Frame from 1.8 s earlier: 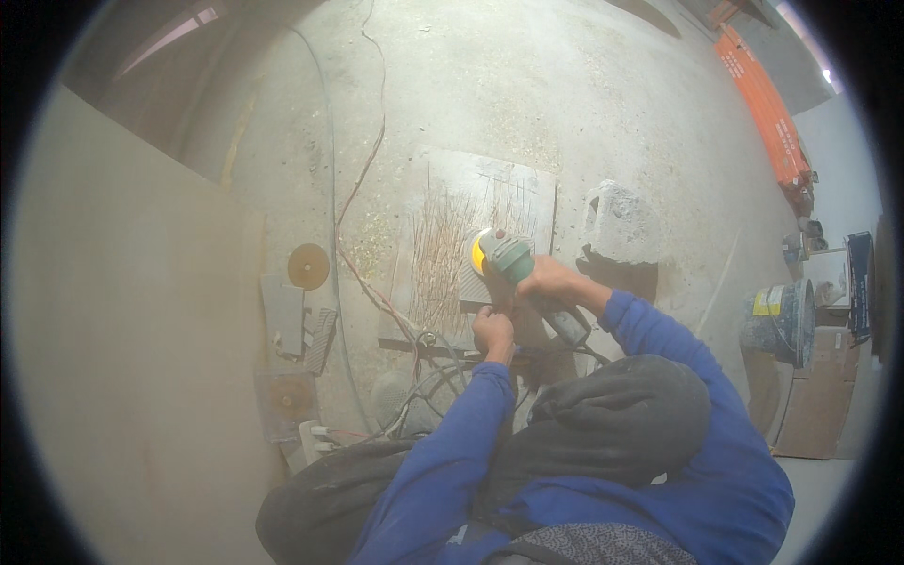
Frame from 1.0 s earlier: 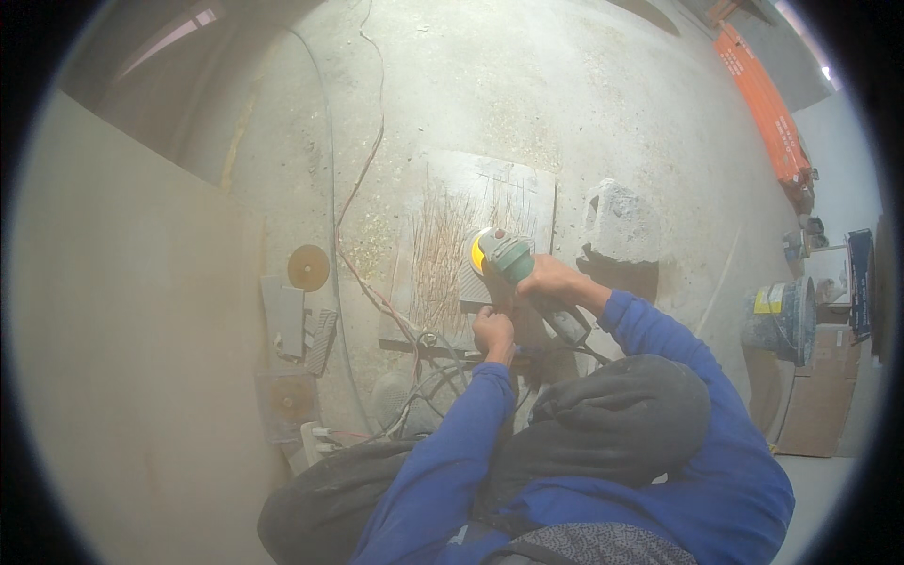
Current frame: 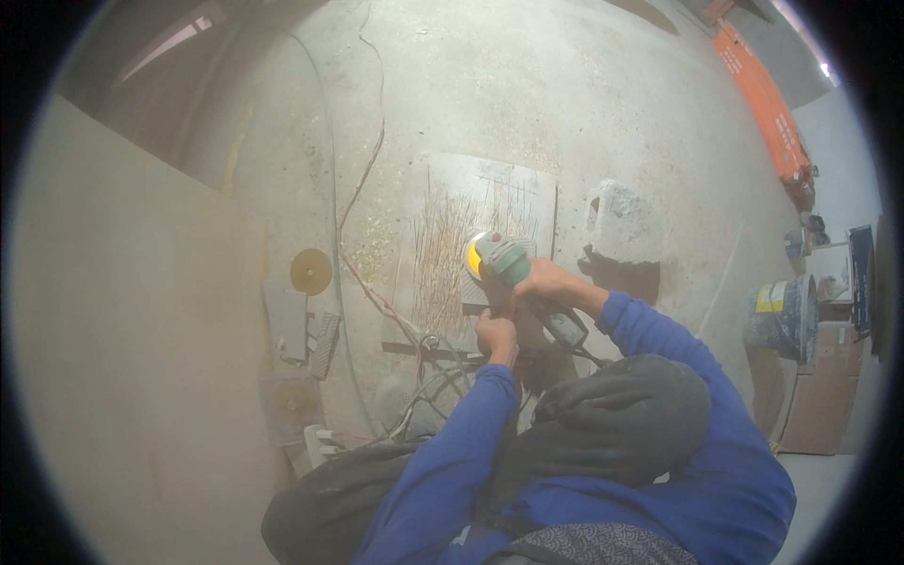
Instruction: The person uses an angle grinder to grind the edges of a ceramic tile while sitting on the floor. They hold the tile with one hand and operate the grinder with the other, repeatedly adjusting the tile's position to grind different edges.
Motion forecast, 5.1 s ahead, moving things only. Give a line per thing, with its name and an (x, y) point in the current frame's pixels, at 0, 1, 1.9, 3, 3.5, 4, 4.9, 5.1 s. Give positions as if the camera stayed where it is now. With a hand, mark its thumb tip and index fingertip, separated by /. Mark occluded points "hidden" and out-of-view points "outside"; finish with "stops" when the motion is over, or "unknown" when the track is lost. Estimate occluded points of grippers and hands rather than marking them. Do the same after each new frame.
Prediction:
right hand: (518, 295)/(516, 287) (522, 296)/(522, 289) (524, 293)/(524, 286) (526, 293)/(526, 286) stops

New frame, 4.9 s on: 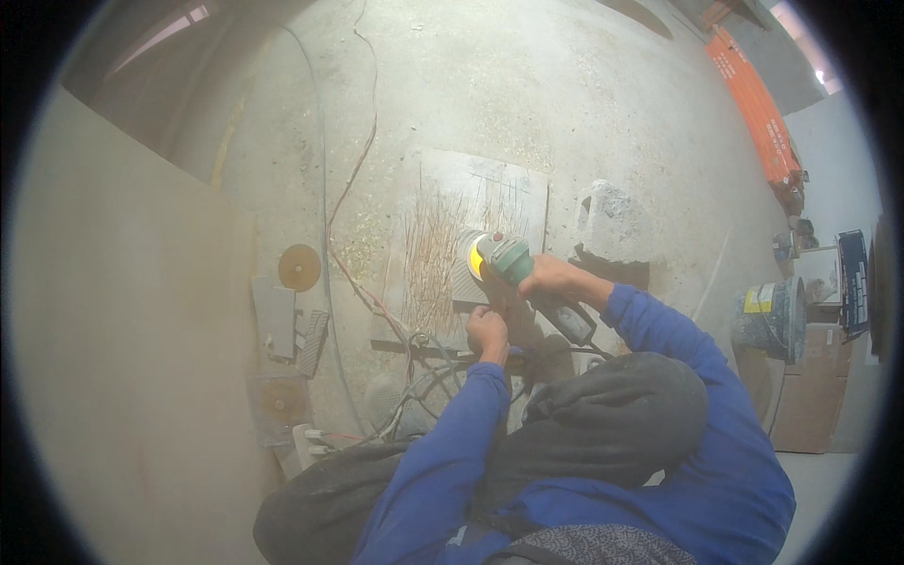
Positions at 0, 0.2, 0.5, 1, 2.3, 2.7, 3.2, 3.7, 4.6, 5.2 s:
green angle grinder: (525, 275) (525, 276) (524, 275) (524, 274) (544, 265) (534, 247) (518, 237) (513, 241) (520, 246) (509, 243)
small ceramic tile with ribbed back: (477, 274) (477, 275) (477, 274) (477, 274) (472, 271) (449, 256) stops
left hand: (494, 311)/(496, 311) (497, 310)/(497, 310) (497, 303)/(495, 310) (497, 300)/(496, 312) (484, 297)/(475, 302) (439, 275)/(419, 268) (441, 271)/(422, 263) (440, 272)/(421, 264) (442, 276)/(420, 269) (441, 275)/(426, 271)
right hand: (523, 291)/(525, 289) (522, 294)/(523, 287) (521, 293)/(522, 287) (521, 291)/(523, 287) (541, 285)/(538, 265) (534, 266)/(532, 238) (515, 255)/(517, 228) (512, 259)/(513, 231) (517, 267)/(516, 236) (508, 262)/(512, 233)

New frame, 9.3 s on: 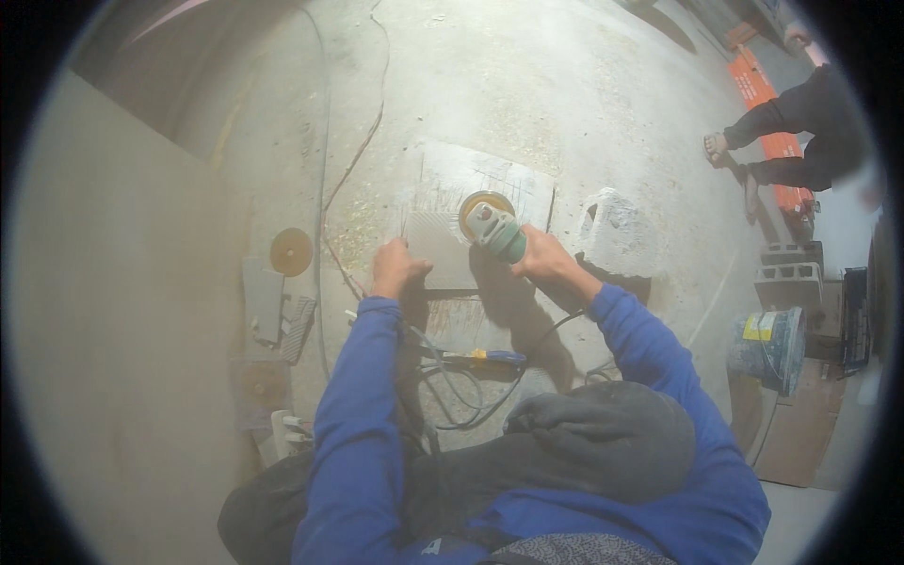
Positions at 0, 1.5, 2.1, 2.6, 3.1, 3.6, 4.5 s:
green angle grinder: (516, 250) (523, 249) (533, 256) (532, 260) (524, 255) stops
small ceramic tile with ribbed back: (442, 251) (447, 251) (445, 246) (456, 267) stops
left hand: (427, 265)/(404, 252) (430, 265)/(407, 251) (424, 258)/(408, 245) (448, 288)/(437, 283) stops

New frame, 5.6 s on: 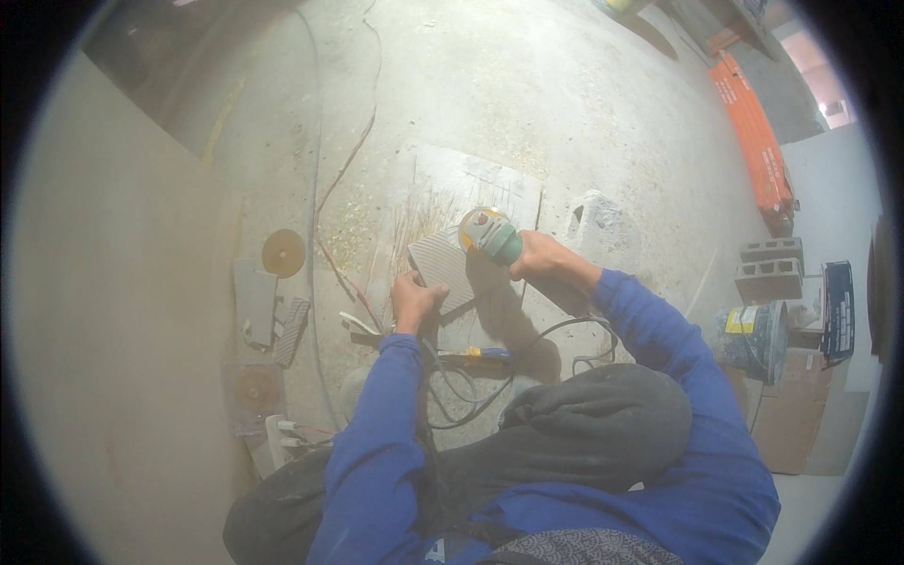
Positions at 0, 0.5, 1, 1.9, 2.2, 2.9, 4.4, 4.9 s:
green angle grinder: (517, 254) (522, 259) (526, 262) (569, 296) (563, 291) (560, 295) (560, 281) (534, 264)
small ceramic tile with ribbed back: (452, 268) (453, 269) (453, 269) (441, 245) (443, 244) (435, 264) (463, 270) (472, 275)
left hand: (444, 288)/(429, 284) (446, 288)/(430, 285) (445, 289)/(430, 284) (427, 266)/(421, 253) (410, 280)/(419, 253) (406, 298)/(415, 272) (459, 290)/(450, 278) (476, 293)/(464, 287)
right hand: (513, 277)/(516, 256) (515, 280)/(521, 267) (517, 282)/(523, 272) (559, 319)/(553, 291) (555, 316)/(548, 292) (555, 322)/(547, 299) (562, 302)/(551, 283) (534, 277)/(532, 273)

